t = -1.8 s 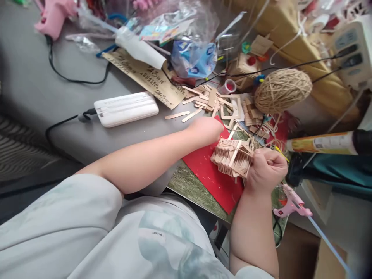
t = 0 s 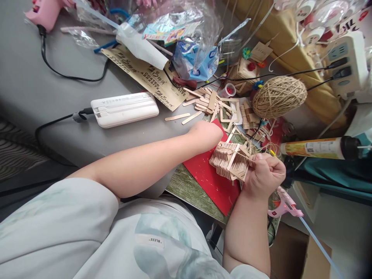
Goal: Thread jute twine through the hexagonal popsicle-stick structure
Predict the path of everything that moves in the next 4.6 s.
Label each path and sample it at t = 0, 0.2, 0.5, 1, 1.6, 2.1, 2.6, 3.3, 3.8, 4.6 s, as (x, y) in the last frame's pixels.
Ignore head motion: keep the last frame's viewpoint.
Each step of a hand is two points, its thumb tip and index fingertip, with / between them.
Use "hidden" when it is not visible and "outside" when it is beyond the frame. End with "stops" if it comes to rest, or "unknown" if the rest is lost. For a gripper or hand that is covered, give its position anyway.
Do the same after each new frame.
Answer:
popsicle-stick structure: (230, 161) (230, 161) (231, 161) (233, 160) (233, 161) (236, 160) (237, 160) (239, 161) (249, 164) (245, 162)
strand of jute twine: (241, 154) (241, 155) (243, 156) (243, 154) (244, 154) (246, 150) (249, 149) (252, 150) (256, 156) (258, 158)
right hand: (257, 155)/(265, 174) (259, 156)/(265, 173) (259, 156)/(265, 174) (260, 155)/(265, 175) (259, 154)/(263, 172) (261, 152)/(265, 169) (266, 153)/(261, 163) (269, 172)/(273, 166) (261, 175)/(264, 165) (259, 174)/(261, 167)

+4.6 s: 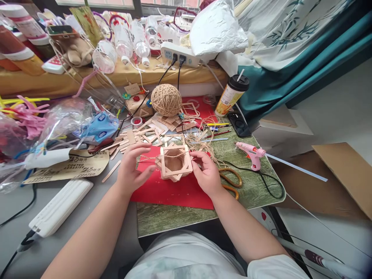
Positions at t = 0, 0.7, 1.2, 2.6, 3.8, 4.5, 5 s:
popsicle-stick structure: (175, 163) (175, 163) (175, 164) (164, 165) (167, 160) (164, 166) (165, 167)
strand of jute twine: (173, 156) (174, 156) (172, 156) (158, 154) (162, 159) (142, 148) (150, 152)
left hand: (154, 164)/(149, 150) (153, 164)/(159, 162) (154, 164)/(156, 163) (149, 160)/(154, 152) (156, 170)/(159, 161) (131, 146)/(134, 151) (147, 149)/(153, 156)
right hand: (192, 162)/(190, 154) (190, 164)/(192, 156) (190, 164)/(191, 155) (184, 177)/(186, 156) (188, 172)/(186, 158) (186, 173)/(183, 166) (185, 173)/(182, 167)

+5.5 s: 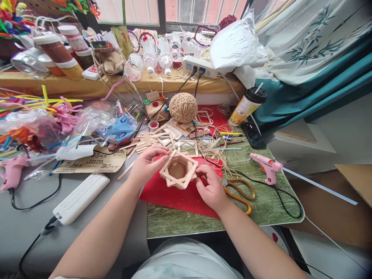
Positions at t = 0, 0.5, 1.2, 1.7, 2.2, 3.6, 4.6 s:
strand of jute twine: (169, 153) (166, 155) (158, 154) (149, 148) (148, 148) (161, 151) (150, 149)
left hand: (169, 157)/(168, 157) (166, 157)/(164, 154) (148, 150)/(147, 144) (124, 140)/(125, 133) (119, 142)/(123, 134) (158, 152)/(154, 146) (113, 135)/(125, 137)
right hand: (198, 179)/(195, 172) (196, 178)/(195, 172) (195, 178)/(193, 173) (196, 178)/(193, 174) (199, 177)/(197, 171) (164, 133)/(163, 137) (180, 131)/(175, 127)

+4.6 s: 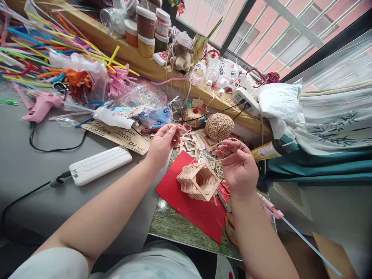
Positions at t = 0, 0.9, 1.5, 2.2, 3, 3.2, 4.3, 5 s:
strand of jute twine: (201, 153) (196, 144) (191, 157) (196, 158) (201, 154) (200, 145) (196, 158) (203, 155)
left hand: (177, 125)/(179, 130) (193, 149)/(195, 146) (184, 135)/(187, 134) (185, 137)/(185, 141) (187, 148)/(187, 143) (187, 152)/(190, 142) (192, 144)/(192, 133) (189, 142)/(191, 129)
right hand: (236, 151)/(234, 146) (198, 145)/(183, 129) (196, 155)/(194, 152) (205, 152)/(206, 152) (215, 139)/(218, 132) (214, 141)/(217, 131) (213, 164)/(206, 161) (230, 142)/(228, 142)

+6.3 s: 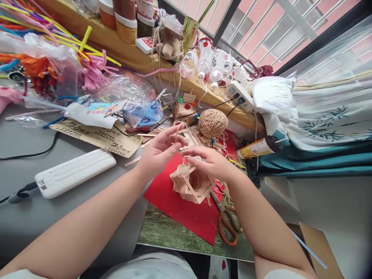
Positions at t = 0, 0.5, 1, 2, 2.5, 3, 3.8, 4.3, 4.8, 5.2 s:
popsicle-stick structure: (192, 182) (192, 182) (192, 182) (192, 182) (192, 182) (192, 182) (197, 181) (193, 179) (194, 180) (200, 183)
strand of jute twine: (183, 152) (182, 146) (181, 140) (210, 173) (205, 182) (220, 189) (213, 178) (212, 174) (211, 175) (214, 176)
left hand: (182, 146)/(183, 126) (181, 143)/(181, 126) (181, 145)/(181, 126) (179, 140)/(170, 126) (181, 147)/(181, 142) (205, 178)/(207, 177) (202, 162)/(195, 158) (205, 160)/(196, 155) (211, 157)/(200, 153) (212, 153)/(201, 149)
right hand: (186, 161)/(180, 155) (183, 151)/(184, 151) (171, 148)/(173, 146) (256, 194)/(251, 194) (230, 210)/(224, 204) (251, 214)/(237, 206) (231, 201)/(222, 192) (203, 204)/(214, 187) (197, 210)/(205, 191) (203, 209)/(213, 193)

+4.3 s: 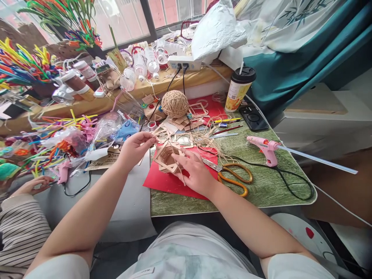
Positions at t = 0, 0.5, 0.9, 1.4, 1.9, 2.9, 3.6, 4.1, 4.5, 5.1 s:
popsicle-stick structure: (170, 158) (171, 159) (172, 158) (170, 160) (167, 159) (177, 163) (180, 162) stops
strand of jute twine: (171, 147) (170, 147) (168, 147) (165, 146) (160, 146) (155, 155) (153, 156) (151, 156) (154, 154) (152, 153)
left hand: (155, 140)/(154, 140) (155, 136)/(153, 137) (149, 133)/(148, 135) (148, 132)/(149, 134) (145, 145)/(148, 144) (160, 169)/(162, 165) (163, 167)/(163, 167) (161, 166)/(162, 167) (163, 167)/(162, 168) (164, 167)/(164, 165)
right hand: (177, 173)/(170, 156) (175, 178)/(170, 162) (175, 176)/(174, 160) (180, 169)/(177, 158) (186, 164)/(182, 151) (147, 155)/(151, 156) (137, 155)/(139, 158) (131, 154)/(132, 156) (135, 149)/(137, 151) (132, 151)/(133, 153)

